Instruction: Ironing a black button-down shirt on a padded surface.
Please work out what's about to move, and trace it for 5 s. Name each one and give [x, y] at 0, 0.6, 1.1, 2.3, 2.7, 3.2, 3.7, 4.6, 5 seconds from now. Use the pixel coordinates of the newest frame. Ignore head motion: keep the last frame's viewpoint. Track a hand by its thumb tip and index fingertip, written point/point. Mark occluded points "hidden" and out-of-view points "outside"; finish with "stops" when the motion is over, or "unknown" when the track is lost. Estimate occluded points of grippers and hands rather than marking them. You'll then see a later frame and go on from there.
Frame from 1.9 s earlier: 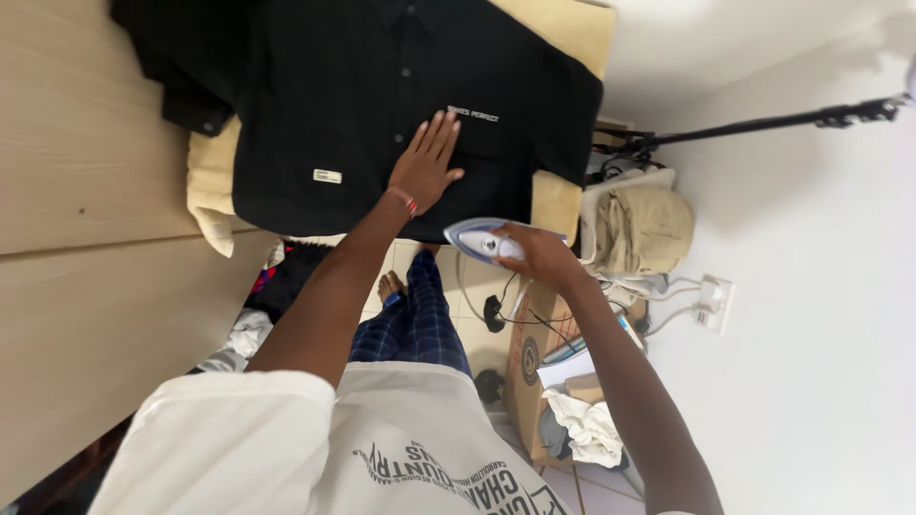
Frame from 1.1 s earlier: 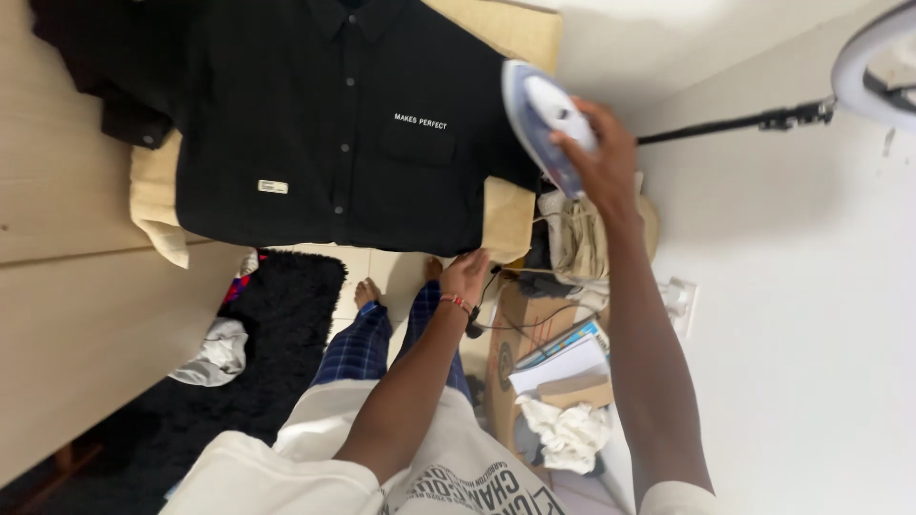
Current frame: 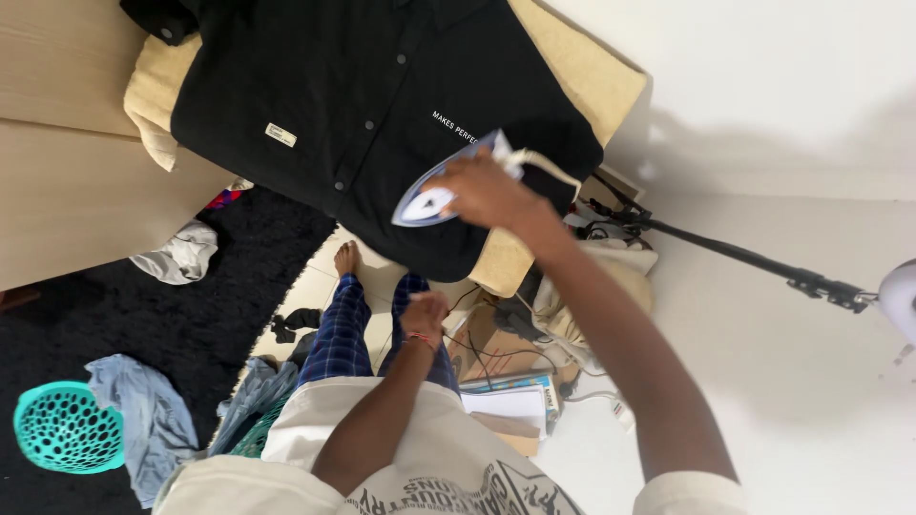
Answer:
white and purple iron: [452, 186] [436, 252] [333, 112] outside [197, 13] outside [250, 17] [294, 2] outside
black button-down shirt: [375, 114] [375, 114] [375, 114] [375, 114] [392, 107] [371, 81] [298, 14] [298, 14] [349, 77]
left hand: [411, 287]/[421, 282] [261, 165]/[223, 180] [246, 58]/[210, 37] outside outside outside outside outside outside
right hand: [446, 217]/[425, 193] [430, 287]/[412, 256] [304, 96]/[339, 58] outside outside outside outside/[304, 3] outside outside

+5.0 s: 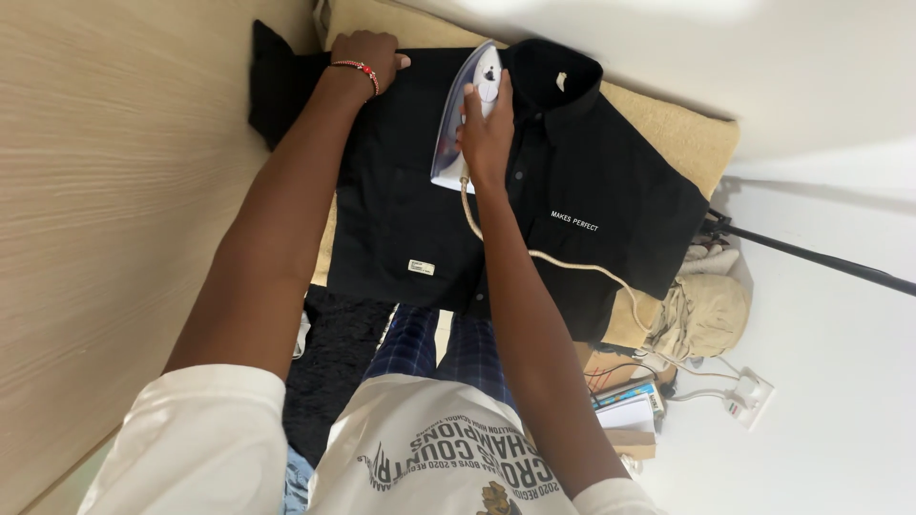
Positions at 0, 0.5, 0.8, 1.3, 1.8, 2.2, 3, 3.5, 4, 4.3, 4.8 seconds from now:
white and purple iron: [467, 117] [462, 97] [411, 199] [371, 238] [401, 164] [376, 301] [354, 311] [412, 332] [449, 275] [465, 217] [473, 187]
black button-down shirt: [504, 197] [510, 181] [496, 182] [496, 182] [494, 190] [501, 196] [490, 202] [490, 227] stops
left hand: [405, 60]/[385, 61] [346, 36]/[345, 34] [336, 110]/[341, 103] [302, 247]/[301, 240] [357, 269]/[350, 282] [326, 284]/[351, 294] [331, 338]/[337, 342] [330, 312]/[335, 304] [413, 250]/[417, 212] [412, 249]/[387, 201] [408, 247]/[390, 202]
right hand: [465, 83]/[503, 65] [464, 77]/[490, 49] [402, 192]/[431, 155] [351, 236]/[379, 198] [387, 145]/[416, 106] [364, 296]/[378, 250] [327, 327]/[333, 281] [394, 339]/[422, 298] [449, 264]/[485, 242] [465, 202]/[501, 179] [466, 162]/[492, 133]

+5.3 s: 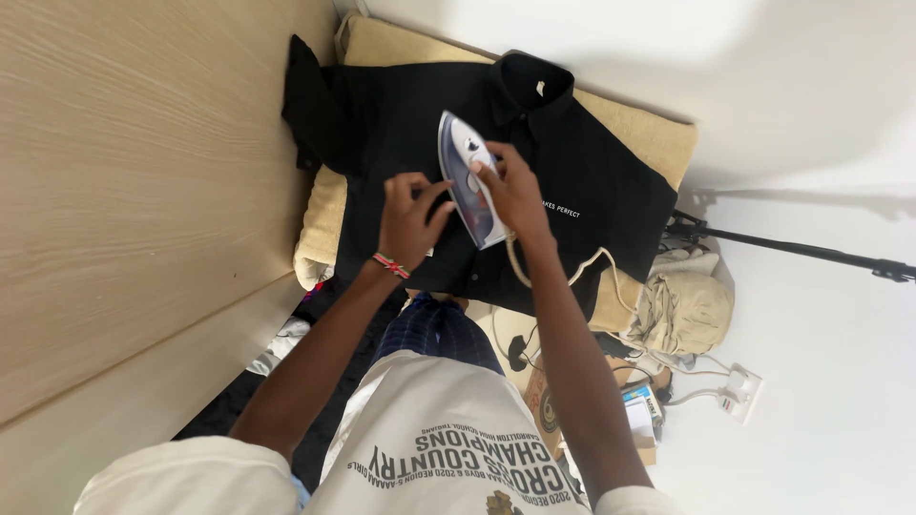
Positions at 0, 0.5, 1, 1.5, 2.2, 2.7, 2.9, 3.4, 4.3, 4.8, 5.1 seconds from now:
white and purple iron: [472, 180] [507, 192] [504, 224] [487, 228] [490, 212] [488, 180] [470, 183] [442, 208] [427, 222] [421, 215] [414, 215]
left hand: [446, 205]/[446, 182] [499, 216]/[501, 181] [512, 239]/[494, 218] [491, 245]/[487, 225] [502, 244]/[490, 224] [498, 226]/[492, 198] [472, 220]/[473, 200] [438, 246]/[448, 219] [413, 242]/[438, 220] [416, 238]/[422, 230] [417, 245]/[415, 223]
right hand: [473, 167]/[486, 149] [525, 172]/[524, 149] [525, 200]/[522, 180] [504, 207]/[496, 182] [543, 193]/[512, 172] [497, 194]/[514, 156] [472, 198]/[495, 166] [459, 211]/[469, 194] [435, 220]/[446, 199] [431, 215]/[444, 194] [419, 220]/[437, 199]

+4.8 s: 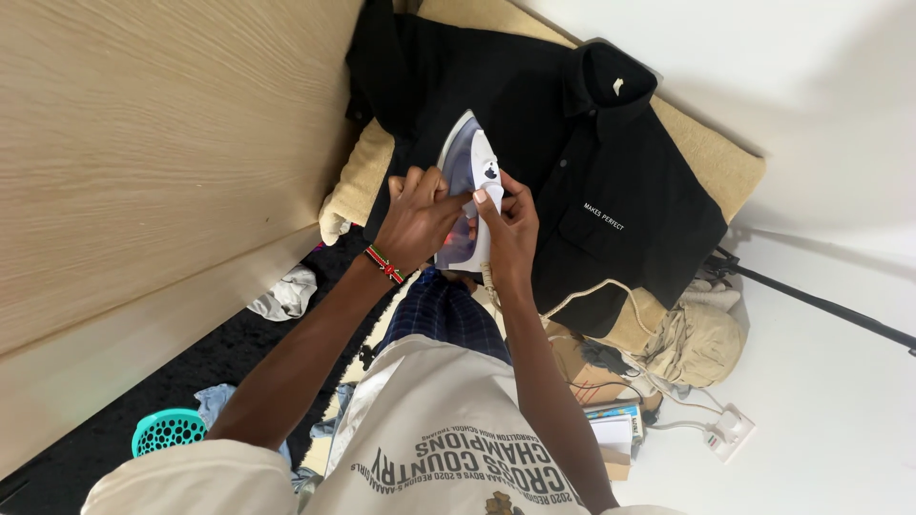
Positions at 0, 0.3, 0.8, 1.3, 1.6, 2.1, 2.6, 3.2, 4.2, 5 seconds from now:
white and purple iron: [467, 192] [459, 190] [388, 246] [499, 132] [479, 215] [516, 122] [499, 156] [612, 204] [867, 242] [755, 143]
left hand: [456, 215]/[464, 207] [454, 221]/[458, 199] [382, 154]/[379, 131] [442, 126]/[463, 84] [467, 147]/[465, 96] [456, 163]/[446, 112] [440, 206]/[430, 154] [551, 208]/[548, 163] [648, 172]/[650, 119] [637, 245]/[646, 228]
right hand: [479, 194]/[493, 174] [464, 197]/[483, 178] [372, 253]/[393, 225] [503, 112]/[530, 99] [481, 210]/[504, 189] [519, 106]/[536, 80] [511, 140]/[525, 114] [629, 202]/[639, 174] [881, 262]/[899, 227] [814, 122]/[793, 134]

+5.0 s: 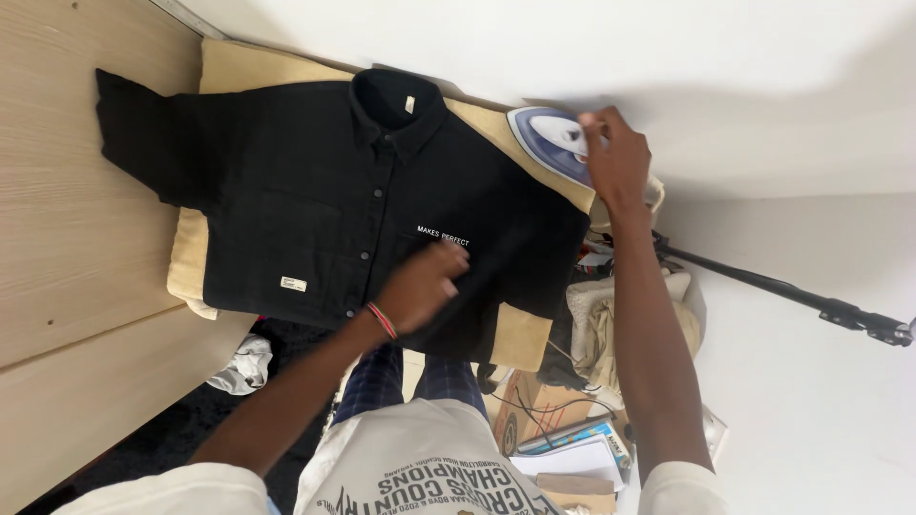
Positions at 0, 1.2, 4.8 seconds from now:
white and purple iron: [558, 145] [616, 145] hidden
black button-down shirt: [369, 222] [381, 225] [293, 228]
left hand: [450, 285]/[461, 263] [345, 124]/[341, 105] outside
right hand: [587, 115]/[587, 127] [704, 213]/[669, 213] [763, 436]/[774, 418]

